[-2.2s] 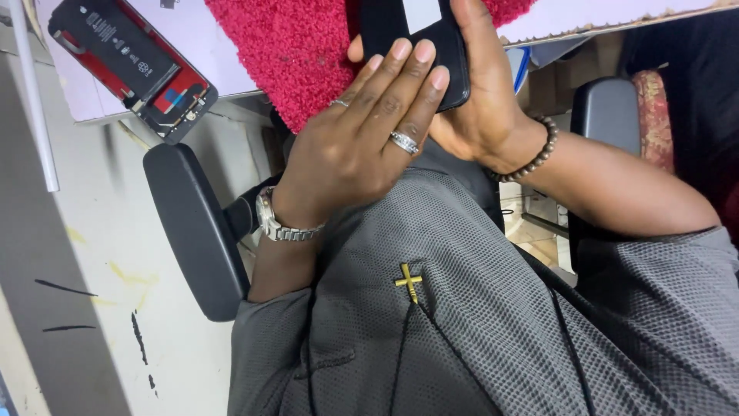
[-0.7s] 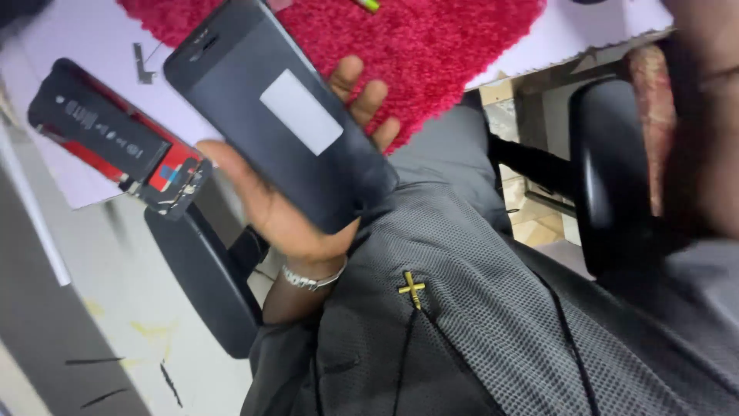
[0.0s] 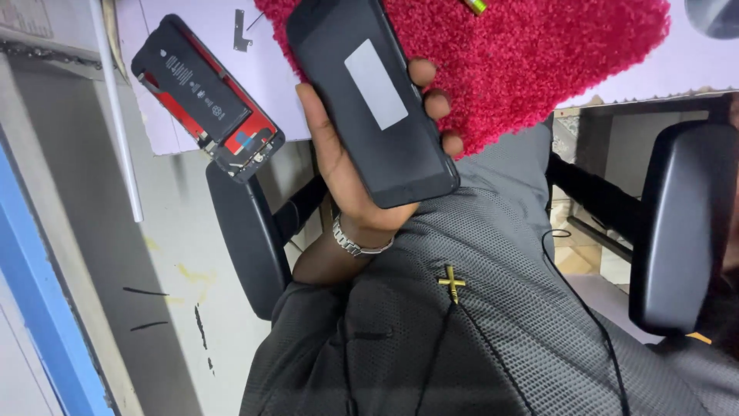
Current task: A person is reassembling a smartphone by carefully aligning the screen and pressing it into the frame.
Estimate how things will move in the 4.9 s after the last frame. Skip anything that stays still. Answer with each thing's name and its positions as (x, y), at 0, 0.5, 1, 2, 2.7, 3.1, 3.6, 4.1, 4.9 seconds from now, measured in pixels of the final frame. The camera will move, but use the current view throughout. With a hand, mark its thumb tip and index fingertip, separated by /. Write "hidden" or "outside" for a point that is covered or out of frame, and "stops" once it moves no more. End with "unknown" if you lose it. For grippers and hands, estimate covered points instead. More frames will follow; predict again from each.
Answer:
black smartphone with white sticker: (369, 92) (368, 105) (362, 105) (343, 69) (359, 69) (409, 55) (405, 60) (400, 51) (386, 70)
flat metal blade: hidden (508, 172) (489, 186) (464, 127) (523, 15) stops
left hand: (302, 92)/(411, 59) (297, 111)/(416, 73) (292, 111)/(412, 78) (275, 94)/(392, 39) (302, 117)/(421, 26) (378, 116)/(469, 52) (350, 146)/(472, 1) (369, 120)/(463, 20) (324, 133)/outside

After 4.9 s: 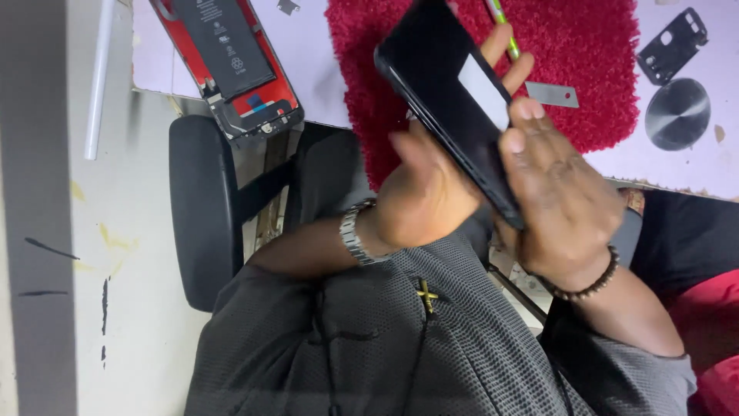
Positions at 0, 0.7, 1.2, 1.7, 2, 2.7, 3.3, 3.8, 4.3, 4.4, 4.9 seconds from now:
black smartphone with white sticker: (456, 104) (478, 120) (419, 124) (426, 117) (435, 116) (439, 114) (430, 115) (444, 101) (440, 167) (440, 169) (488, 135)
left hand: (398, 144)/(494, 39) (486, 120)/(495, 118) (375, 107)/(384, 75) (356, 101)/(444, 73) (382, 92)/(401, 33) (371, 98)/(390, 47) (372, 95)/(413, 60) (434, 112)/(414, 64) (401, 166)/(395, 128) (398, 168)/(397, 125) (465, 133)/(375, 57)
right hand: (502, 190)/(510, 134) (549, 156)/(507, 128) (446, 233)/(463, 161) (447, 213)/(449, 156) (452, 216)/(454, 155) (449, 207)/(456, 154) (434, 215)/(434, 164) (447, 172)/(469, 134) (488, 221)/(497, 190) (490, 223)/(499, 195) (559, 168)/(552, 158)

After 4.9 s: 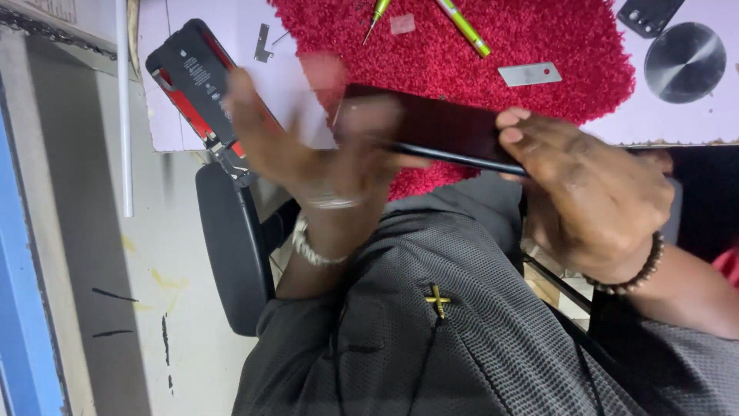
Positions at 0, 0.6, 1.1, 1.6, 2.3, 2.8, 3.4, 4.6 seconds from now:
black smartphone with white sticker: (445, 133) (489, 144) (457, 130) (419, 136) (450, 161) (392, 118) (379, 113) (369, 110)
left hand: (422, 136)/(312, 90) (415, 144)/(420, 118) (452, 155)/(446, 95) (385, 129)/(404, 116) (392, 192)/(441, 108) (384, 162)/(461, 135) (312, 152)/(412, 74) (295, 122)/(413, 75)
right hand: (520, 152)/(512, 143) (541, 146)/(567, 82) (458, 160)/(459, 110) (459, 155)/(456, 126) (453, 144)/(440, 138) (409, 235)/(438, 140) (419, 192)/(447, 130) (445, 184)/(414, 169)

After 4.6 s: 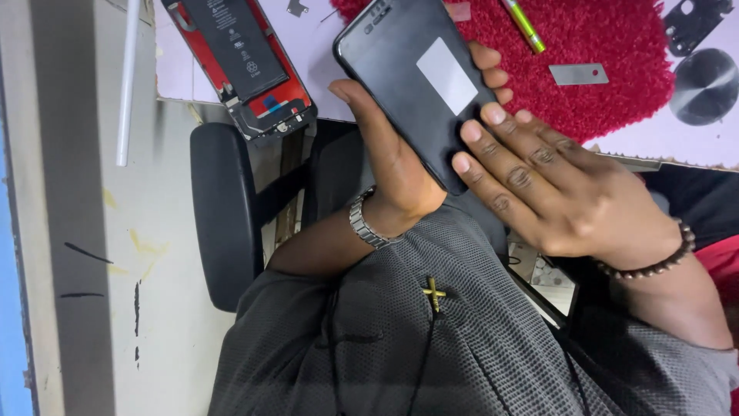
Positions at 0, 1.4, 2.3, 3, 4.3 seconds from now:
black smartphone with white sticker: (421, 87) (434, 81) (458, 101) (436, 106) (416, 108)
left hand: (336, 88)/(480, 55) (339, 78)/(442, 20) (348, 93)/(446, 33) (345, 102)/(465, 34) (337, 106)/(378, 51)
right hand: (484, 176)/(458, 156) (459, 182)/(441, 147) (496, 199)/(497, 137) (525, 218)/(538, 132) (571, 143)/(608, 102)

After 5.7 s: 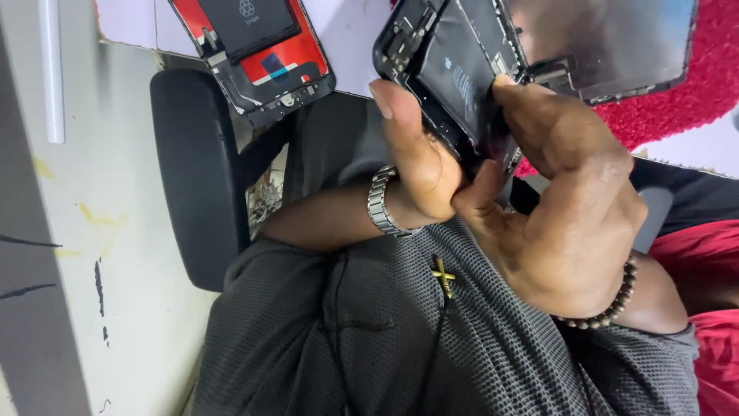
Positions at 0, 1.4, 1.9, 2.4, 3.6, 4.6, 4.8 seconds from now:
black smartphone with white sticker: (453, 79) (478, 71) (497, 88) (460, 88) (449, 75) (447, 56) (449, 64)
left hand: (378, 90)/(476, 33) (403, 33)/(509, 8) (404, 27)/outside (372, 57)/(508, 70) (355, 47)/(537, 65) (384, 57)/(436, 46) (403, 59)/(471, 35)
right hand: (496, 147)/(553, 103) (531, 91)/(545, 93) (616, 89)/(595, 78) (533, 215)/(563, 179) (445, 288)/(456, 201) (414, 230)/(427, 83) (436, 148)/(443, 74)

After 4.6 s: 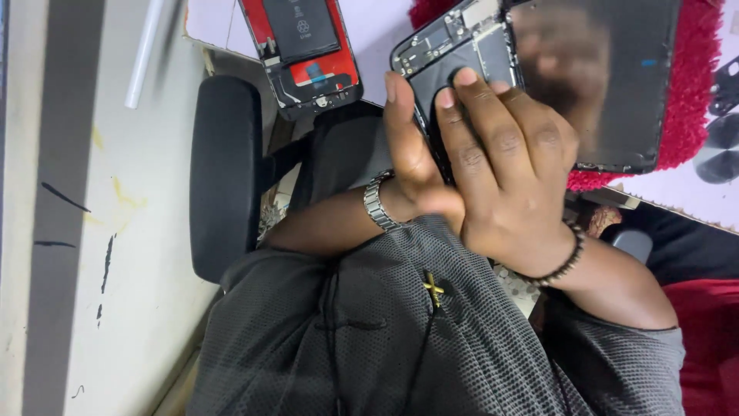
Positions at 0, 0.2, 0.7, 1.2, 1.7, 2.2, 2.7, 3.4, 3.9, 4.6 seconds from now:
black smartphone with white sticker: (460, 92) (462, 98) (470, 107) (470, 107) (471, 88) (477, 88) (461, 76) (504, 92) (502, 117) (518, 153)
left hand: (407, 89)/(452, 84) (423, 91)/(481, 77) (406, 87)/(498, 55) (400, 69)/(485, 26) (394, 78)/(522, 27) (410, 104)/(503, 99) (422, 80)/(521, 46) (486, 129)/(442, 5) (500, 150)/(492, 123) (471, 141)/(462, 104)
right hand: (427, 212)/(446, 99) (449, 151)/(460, 92) (457, 152)/(510, 93) (645, 204)/(729, 113) (487, 203)/(502, 141) (450, 181)/(457, 139) (450, 186)/(482, 115) (530, 153)/(536, 108) (563, 140)/(531, 111) (507, 203)/(494, 181)

